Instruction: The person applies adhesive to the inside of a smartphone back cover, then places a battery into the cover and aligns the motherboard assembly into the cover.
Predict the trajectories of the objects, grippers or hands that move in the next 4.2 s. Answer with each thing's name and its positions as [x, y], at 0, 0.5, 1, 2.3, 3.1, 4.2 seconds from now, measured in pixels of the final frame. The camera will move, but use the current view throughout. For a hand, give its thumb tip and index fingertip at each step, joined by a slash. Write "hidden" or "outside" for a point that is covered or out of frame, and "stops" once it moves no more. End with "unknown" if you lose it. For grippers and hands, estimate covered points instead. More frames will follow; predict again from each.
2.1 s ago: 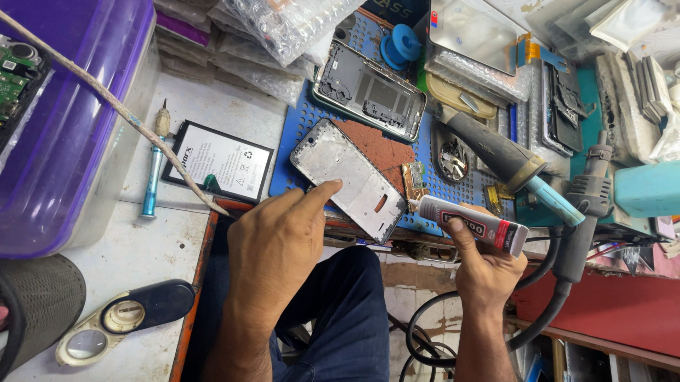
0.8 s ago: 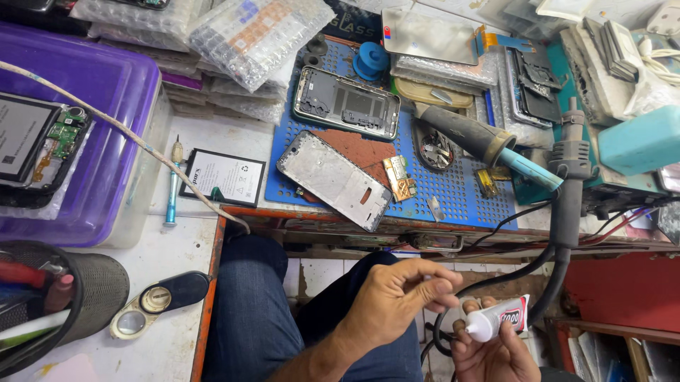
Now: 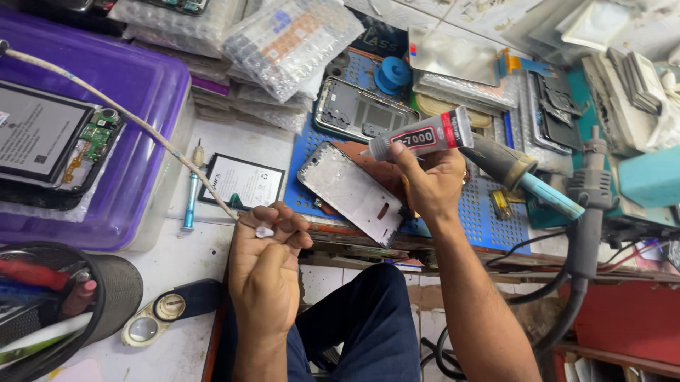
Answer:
B-7000 glue tube: [421, 137] [403, 129] [398, 131] [397, 134] [445, 121] [465, 245]
small white glue cap: [263, 231] [270, 223] [292, 212] [293, 212] [300, 219] [397, 265]
left hand: [286, 248]/[278, 214] [287, 226]/[286, 198] [295, 216]/[295, 181] [300, 214]/[299, 193] [310, 221]/[306, 203] [402, 268]/[410, 258]
right hand: [398, 150]/[405, 139] [382, 143]/[391, 133] [378, 146]/[385, 135] [377, 148]/[387, 132] [434, 130]/[430, 124] [465, 245]/[443, 241]

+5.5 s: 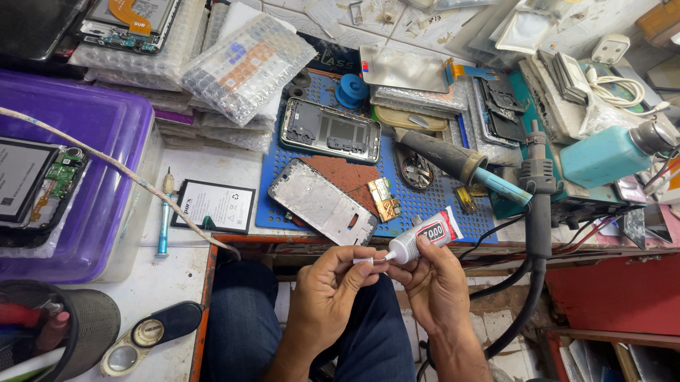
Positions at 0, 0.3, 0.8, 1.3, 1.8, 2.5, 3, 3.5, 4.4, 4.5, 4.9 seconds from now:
B-7000 glue tube: [425, 236] [436, 246] [411, 258] [145, 379] stops
phone display panel with flex cable: [405, 69] [405, 69] [405, 69] [405, 69] [416, 73] [444, 213] [424, 302] [430, 299] [388, 275] [386, 277] [383, 369]
left hand: [367, 262]/[376, 254] [377, 264]/[376, 252] [363, 307]/[351, 301] [398, 350]/[391, 336] outside/[455, 374] [429, 323]/[383, 278] [445, 340]/[443, 263] [464, 341]/[456, 269] [385, 287]/[411, 244] [391, 299]/[405, 244] outside/[403, 374]
right hand: [429, 238]/[412, 236] [431, 249]/[421, 241] [395, 260]/[381, 257] outside/[194, 348] [366, 97]/[381, 68] [494, 224]/[514, 209] [478, 293]/[495, 260] [474, 281]/[510, 246] [468, 316]/[479, 300] [458, 314]/[474, 294] [448, 353]/[421, 338]

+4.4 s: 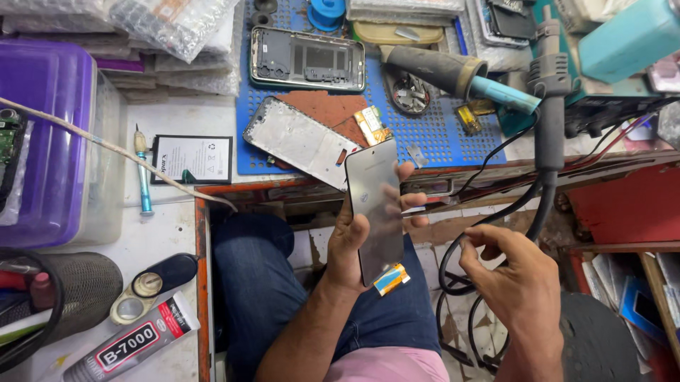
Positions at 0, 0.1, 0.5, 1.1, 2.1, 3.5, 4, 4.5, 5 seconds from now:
phone display panel with flex cable: [375, 212] [372, 212] [394, 297] [440, 286] [325, 302] [321, 306] [307, 298] [302, 294] [295, 303]
left hand: [358, 220]/[389, 173] [364, 231]/[382, 174] [409, 359]/[373, 304] [388, 224]/[389, 186] [352, 223]/[354, 199] [351, 227]/[349, 208] [339, 218]/[340, 200] [335, 208]/[339, 190] [334, 211]/[338, 188]
right hand: [463, 243]/[473, 226] [453, 243]/[469, 221] [442, 282]/[416, 271] [449, 242]/[451, 208] [371, 198]/[381, 182] [371, 197]/[384, 173] [361, 186]/[371, 162] [356, 184]/[365, 134] [356, 183]/[370, 146]

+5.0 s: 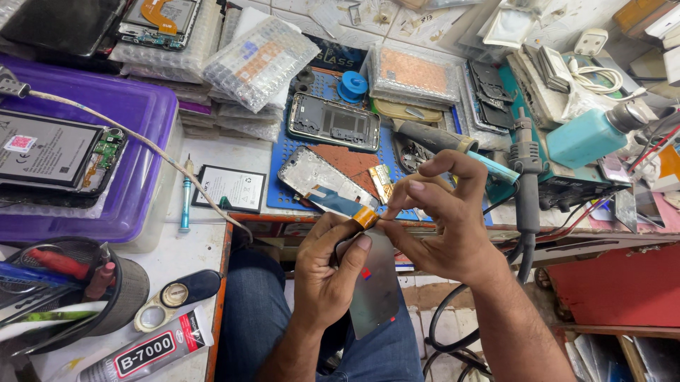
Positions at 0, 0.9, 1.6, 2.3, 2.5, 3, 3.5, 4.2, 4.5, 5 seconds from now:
phone display panel with flex cable: [373, 283] [374, 271] [382, 268] [384, 288] [377, 284] [377, 272] [374, 274] stops
left hand: [366, 240]/[370, 222] [369, 237]/[364, 214] [368, 242]/[369, 223] [383, 247]/[377, 224] [378, 242]/[368, 218] [376, 241]/[372, 229] [380, 246]/[385, 226] [356, 251]/[347, 193] [367, 233]/[359, 202] [374, 233]/[353, 206]
right hand: [384, 220]/[413, 188] [374, 248]/[411, 190] [392, 334]/[412, 265] [422, 175]/[380, 213] [421, 193]/[372, 209] [442, 229]/[403, 254] [394, 264]/[382, 261] [381, 270]/[377, 268] [377, 273]/[375, 273] [387, 263]/[404, 265]

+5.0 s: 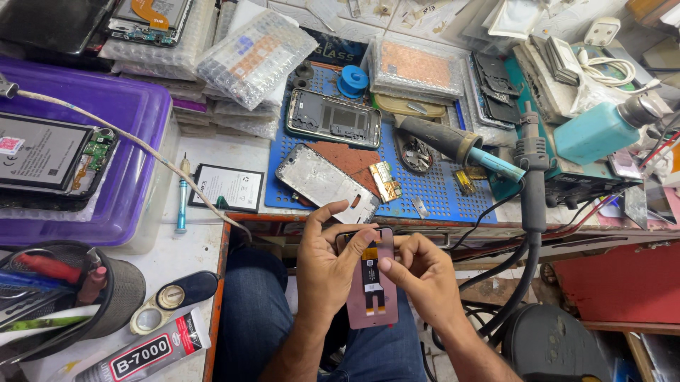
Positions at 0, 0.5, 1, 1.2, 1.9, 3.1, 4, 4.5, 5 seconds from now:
phone display panel with flex cable: [370, 278] [371, 277] [381, 281] [383, 281] [381, 280] [391, 265] [391, 290] [427, 189] [438, 187]
left hand: [370, 232]/[350, 205] [364, 234]/[354, 202] [374, 252]/[370, 213] [379, 252]/[375, 218] [372, 243]/[362, 214] [376, 282]/[380, 256] [345, 277]/[337, 215] [316, 213]/[280, 148] [329, 224]/[286, 161]
right hand: [384, 262]/[402, 265] [389, 240]/[390, 234] [396, 239]/[395, 234] [399, 238]/[397, 233] [395, 243]/[395, 236] [419, 227]/[421, 215] [432, 322]/[401, 292] [430, 219]/[417, 191] [443, 219]/[422, 187]

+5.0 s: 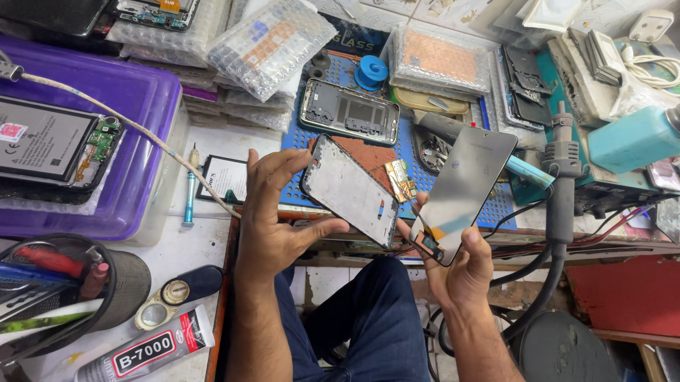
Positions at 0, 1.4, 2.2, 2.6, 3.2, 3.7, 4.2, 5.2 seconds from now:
silver phone mid-frame: [348, 191] [333, 203] [357, 210] stops
phone display panel with flex cable: [463, 194] [410, 216] [377, 203] [369, 203] stops
left hand: [346, 229]/[307, 160] [326, 229]/[294, 146] [353, 229]/[329, 158] [357, 224]/[333, 158] [362, 223]/[336, 160] [362, 222]/[337, 160] [363, 223]/[341, 162] [361, 227]/[344, 169]
right hand: [468, 230]/[444, 192] [419, 272]/[421, 226] [389, 263]/[389, 206] [385, 265]/[382, 207] [383, 262]/[382, 205] [381, 261]/[381, 207] [378, 266]/[378, 210] [375, 273]/[378, 215]

